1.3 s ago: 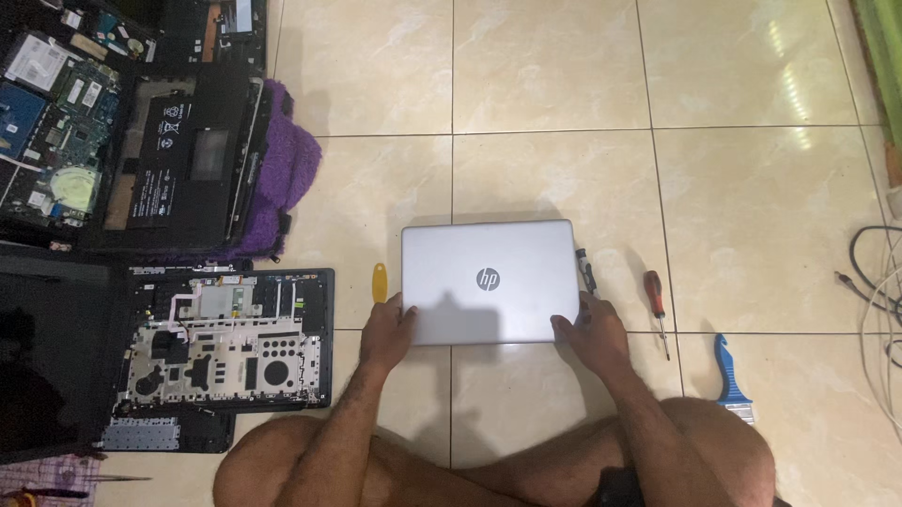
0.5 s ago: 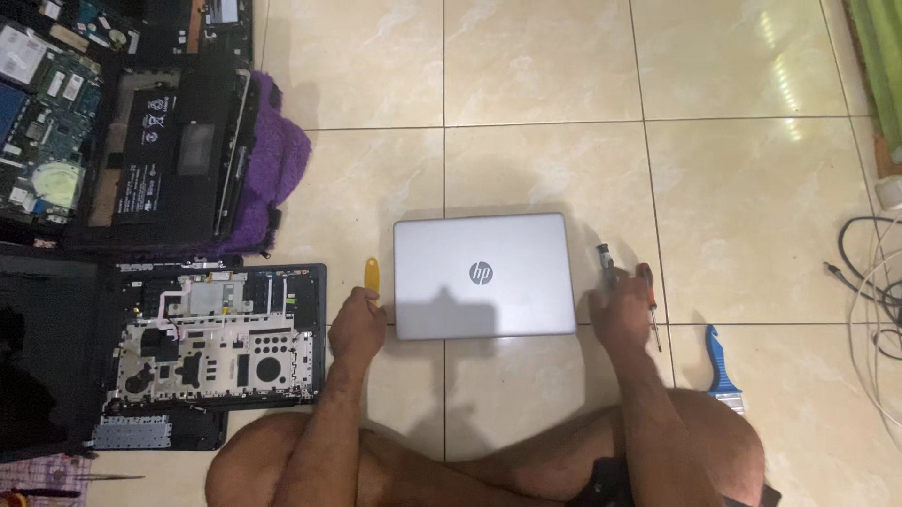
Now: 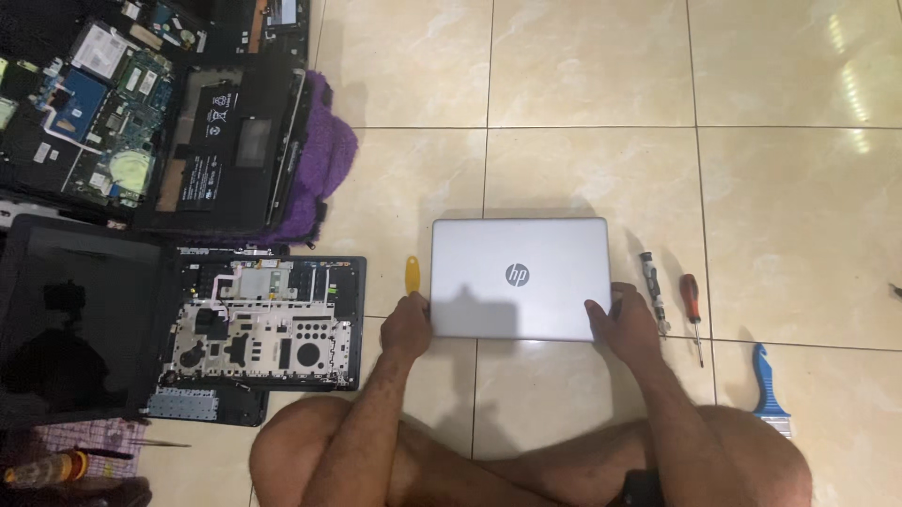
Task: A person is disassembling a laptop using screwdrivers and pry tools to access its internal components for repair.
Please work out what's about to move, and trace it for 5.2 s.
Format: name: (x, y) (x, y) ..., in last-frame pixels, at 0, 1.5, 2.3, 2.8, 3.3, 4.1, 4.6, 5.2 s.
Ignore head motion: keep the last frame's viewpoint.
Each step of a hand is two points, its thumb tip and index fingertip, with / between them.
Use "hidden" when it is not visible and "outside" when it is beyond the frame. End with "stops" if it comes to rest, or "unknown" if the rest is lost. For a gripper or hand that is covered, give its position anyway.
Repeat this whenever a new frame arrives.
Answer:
black laptop palmrest with metal plate: (262, 321) (268, 331) (245, 361) (212, 357) (220, 349) (216, 342) stops
left hand: (424, 316)/(424, 307) (258, 376)/(302, 379) (182, 409)/(215, 424) (136, 357)/(154, 378) (151, 344)/(155, 364) (276, 321)/(212, 309) (291, 331)/(235, 295) (463, 274)/(429, 272)

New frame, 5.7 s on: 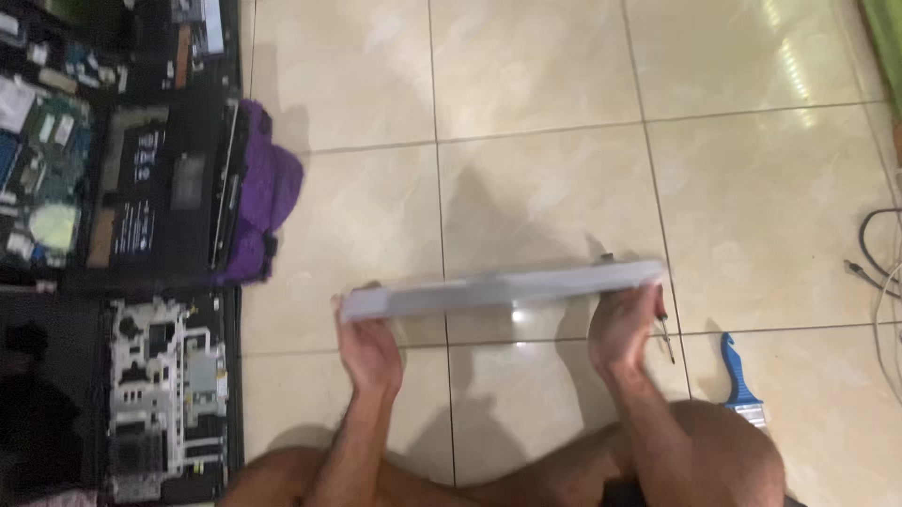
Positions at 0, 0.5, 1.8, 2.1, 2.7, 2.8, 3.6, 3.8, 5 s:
silver HP laptop: (503, 290) (484, 317) (498, 323) (475, 307) (478, 303) stops
long gray rubber foot strip: hidden (474, 257) (460, 395) (471, 382) (481, 359) (483, 358) (486, 359) stops
left hand: (338, 302)/(363, 284) (408, 299)/(390, 282) (444, 356)/(449, 338) (444, 351)/(443, 337) (449, 333)/(457, 331) (453, 335)/(459, 331) (427, 374)/(408, 346) (421, 370)/(405, 340) (436, 356)/(412, 309)
right hand: (649, 276)/(630, 269) (543, 288)/(563, 272) (522, 324)/(513, 280) (519, 281)/(529, 230) (548, 333)/(575, 311) (548, 332)/(575, 311) (539, 365)/(579, 310) (546, 361)/(580, 307) (574, 349)/(570, 341)

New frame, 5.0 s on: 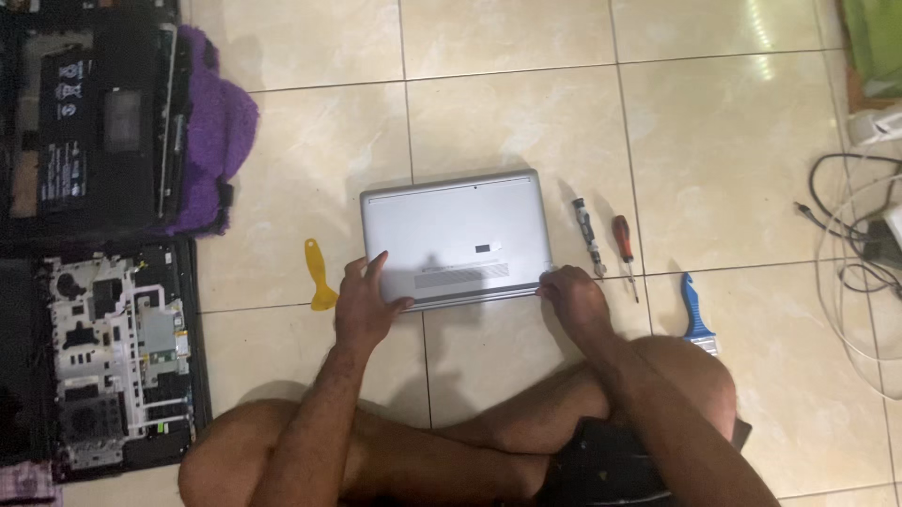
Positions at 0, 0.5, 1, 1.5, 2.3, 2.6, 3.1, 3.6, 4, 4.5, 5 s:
black and silver precision screwdriver: (589, 235) (589, 235) (589, 235) (589, 235) (589, 235) (589, 235) (589, 235) (589, 235) (589, 235) (592, 228) (572, 272)
long gray rubber foot strip: (465, 296) (463, 294) (463, 299) (477, 300) (464, 261) (463, 263) stops
left hand: (411, 301)/(384, 255) (412, 300)/(385, 254) (472, 317)/(482, 302) (453, 310)/(455, 301) (414, 265)/(402, 272) (404, 267)/(386, 275) (456, 301)/(442, 249) (424, 259)/(395, 221) (411, 255)/(373, 221) (401, 255)/(377, 224) (467, 301)/(472, 283)
right hand: (546, 290)/(543, 282) (536, 287)/(532, 285) (465, 332)/(451, 331) (509, 299)/(501, 291) (526, 258)/(519, 249) (527, 258)/(525, 251) (492, 280)/(484, 266) (529, 224)/(531, 223) (522, 206)/(528, 177) (586, 247)/(603, 192) (566, 279)/(579, 260)

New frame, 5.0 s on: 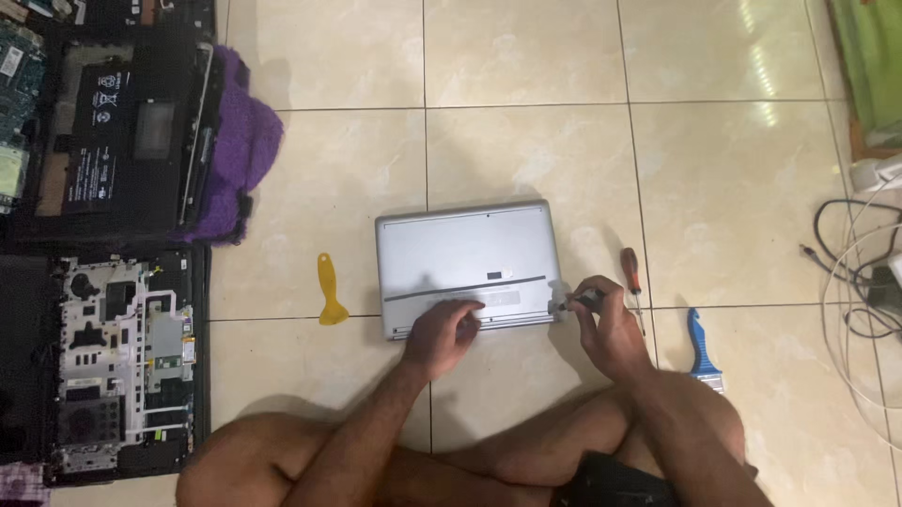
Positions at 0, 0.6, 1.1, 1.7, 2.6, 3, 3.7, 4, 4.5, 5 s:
yellow plastic scraper: (328, 289) (328, 289) (328, 289) (328, 289) (328, 289) (328, 289) (323, 274) (299, 275) (290, 287) (290, 287)
black and silver precision screwdriver: (584, 299) (570, 310) (560, 308) (562, 307) (558, 310) (559, 309) (507, 316) (508, 314) (481, 319) (481, 314)
left hand: (475, 322)/(482, 304) (473, 318)/(477, 303) (474, 317)/(479, 302) (474, 318)/(479, 303) (473, 314)/(481, 300) (479, 314)/(486, 302) (367, 264)/(370, 276) (325, 270)/(328, 281) (347, 277)/(345, 268) (383, 265)/(375, 255)
right hand: (576, 305)/(591, 287) (567, 314)/(579, 304) (570, 317)/(560, 309) (578, 312)/(574, 302) (574, 310)/(569, 303) (576, 315)/(570, 311) (520, 319)/(518, 315) (517, 318)/(518, 312) (491, 334)/(490, 325) (499, 321)/(483, 316)

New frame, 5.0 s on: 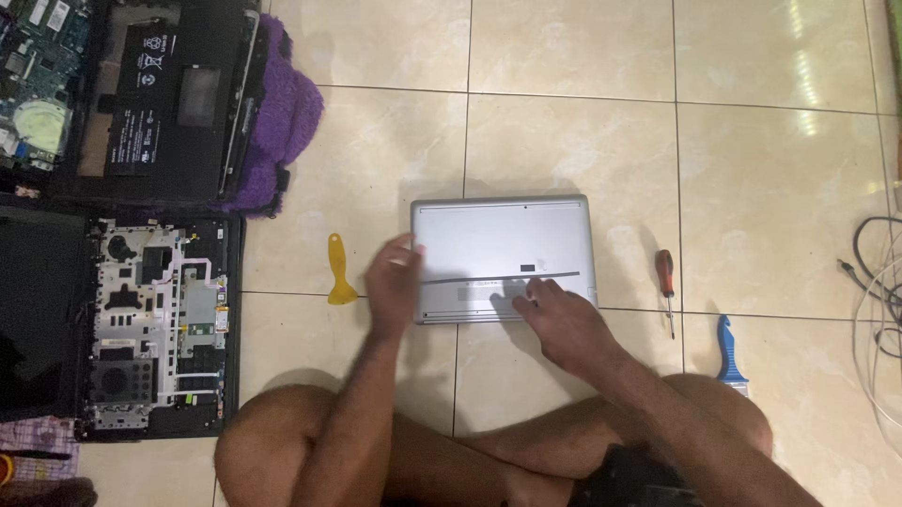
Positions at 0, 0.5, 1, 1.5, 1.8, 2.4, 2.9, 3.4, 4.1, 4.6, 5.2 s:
black and silver precision screwdriver: (519, 306) (523, 307) (527, 311) (524, 310) (530, 308) (462, 313) (416, 316) hidden hidden (414, 308) (410, 308)
left hand: (418, 250)/(412, 239) (497, 305)/(498, 290) (503, 314)/(504, 294) (505, 317)/(509, 297) (513, 317)/(516, 303) (377, 250)/(374, 248) (374, 259)/(369, 259) (394, 257)/(381, 234) (392, 253)/(372, 234) (417, 252)/(420, 249) (414, 310)/(417, 307)
right hand: (535, 314)/(519, 308) (535, 319)/(522, 302) (538, 319)/(531, 302) (541, 314)/(531, 304) (548, 312)/(533, 304) (467, 312)/(464, 309) (423, 321)/(427, 326) (400, 325)/(405, 329) (421, 318)/(410, 312) (433, 317)/(417, 304) (428, 311)/(420, 307)

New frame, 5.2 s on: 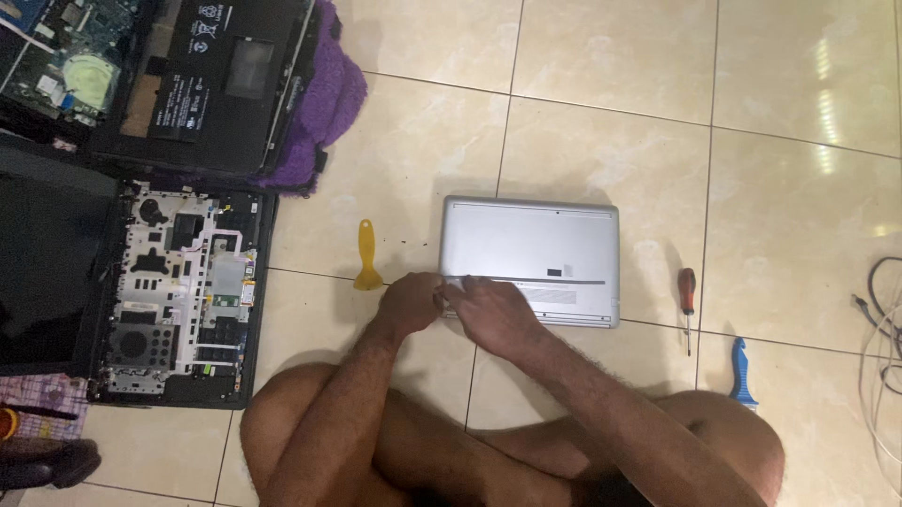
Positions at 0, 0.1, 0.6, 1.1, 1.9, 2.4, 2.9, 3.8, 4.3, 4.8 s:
black and silver precision screwdriver: (444, 299) (450, 295) (455, 295) (588, 211) (582, 207) (576, 208) (567, 201) (575, 196) (571, 224) (570, 231)
left hand: (441, 302)/(443, 299) (447, 299)/(447, 304) (445, 310)/(450, 304) (427, 235)/(408, 241) (425, 241)/(421, 238) (430, 231)/(425, 224) (512, 286)/(505, 235) (517, 306)/(508, 247) (507, 339)/(504, 278) (545, 266)/(541, 239)
right hand: (463, 303)/(453, 299) (466, 307)/(451, 303) (468, 299)/(458, 299) (588, 210)/(590, 206) (592, 204)/(590, 204) (584, 202)/(589, 199) (573, 207)/(567, 177) (589, 206)/(577, 190) (581, 222)/(570, 218) (574, 242)/(565, 215)

